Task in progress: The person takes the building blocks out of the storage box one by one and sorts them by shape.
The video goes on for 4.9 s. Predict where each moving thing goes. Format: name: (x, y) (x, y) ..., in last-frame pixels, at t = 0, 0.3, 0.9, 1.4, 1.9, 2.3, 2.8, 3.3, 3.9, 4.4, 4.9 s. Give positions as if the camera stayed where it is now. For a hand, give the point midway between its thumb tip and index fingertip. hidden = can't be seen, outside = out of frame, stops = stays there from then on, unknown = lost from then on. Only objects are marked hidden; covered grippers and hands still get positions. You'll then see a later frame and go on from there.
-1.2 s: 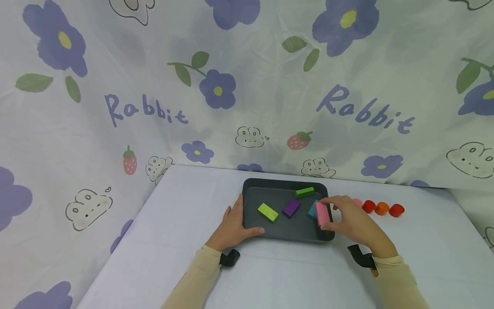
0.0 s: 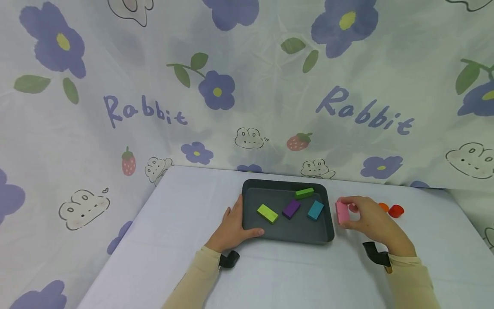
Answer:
right hand: (334, 215) (335, 218) (335, 221) (334, 224) (333, 225) (334, 226) (333, 221) (329, 211) (314, 212) (310, 214) (308, 216)

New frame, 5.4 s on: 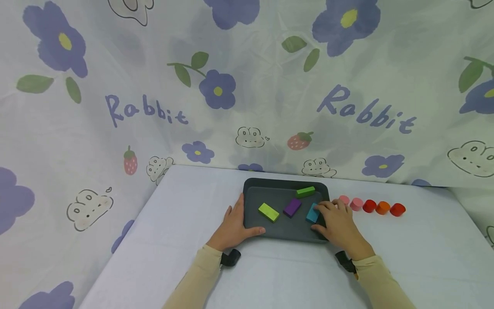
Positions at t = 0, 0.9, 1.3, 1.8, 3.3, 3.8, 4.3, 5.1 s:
blue rectangular block: (313, 213) (312, 215) (313, 216) (314, 216) (330, 208) (335, 207) (343, 211) (357, 216)
right hand: (307, 219) (305, 217) (306, 217) (308, 217) (322, 210) (328, 208) (334, 212) (349, 219)

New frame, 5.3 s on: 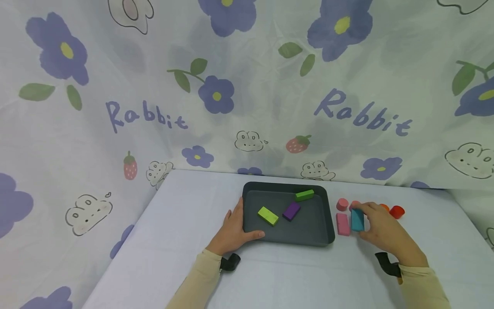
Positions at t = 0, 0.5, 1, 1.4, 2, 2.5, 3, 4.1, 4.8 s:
right hand: (349, 222) (350, 227) (349, 228) (350, 230) (350, 230) (349, 227) (345, 222) (319, 211) (296, 210)

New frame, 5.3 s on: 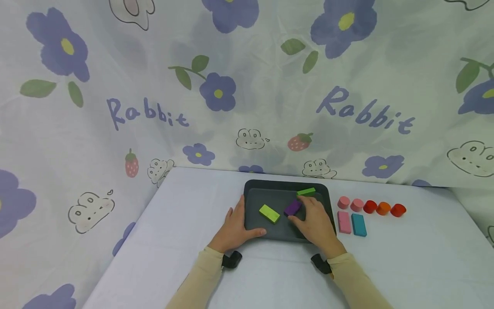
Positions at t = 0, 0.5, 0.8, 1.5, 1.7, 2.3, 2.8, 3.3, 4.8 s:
purple rectangular block: (293, 209) (292, 208) (291, 208) (291, 209) (292, 209) (294, 210) (299, 211) (306, 212) (334, 217)
right hand: (286, 208) (282, 209) (282, 209) (284, 209) (285, 210) (286, 212) (291, 212) (299, 213) (326, 219)

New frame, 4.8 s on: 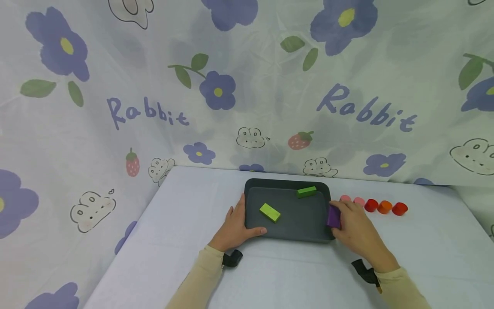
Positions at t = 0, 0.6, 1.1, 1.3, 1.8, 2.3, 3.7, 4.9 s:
purple rectangular block: (334, 216) (344, 218) (351, 219) (354, 220) (363, 222) (371, 223) (373, 224) hidden
right hand: (326, 217) (335, 220) (342, 222) (345, 223) (355, 224) (363, 225) (366, 226) (338, 213)

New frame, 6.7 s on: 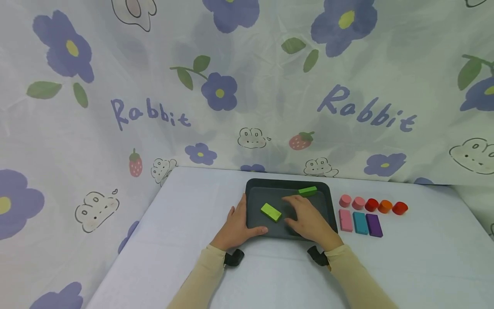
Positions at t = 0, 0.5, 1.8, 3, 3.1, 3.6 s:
lime green rectangular block: (271, 212) (271, 212) (270, 214) (279, 213) (281, 213) (293, 213)
right hand: (276, 211) (265, 213) (262, 215) (269, 214) (271, 214) (283, 214)

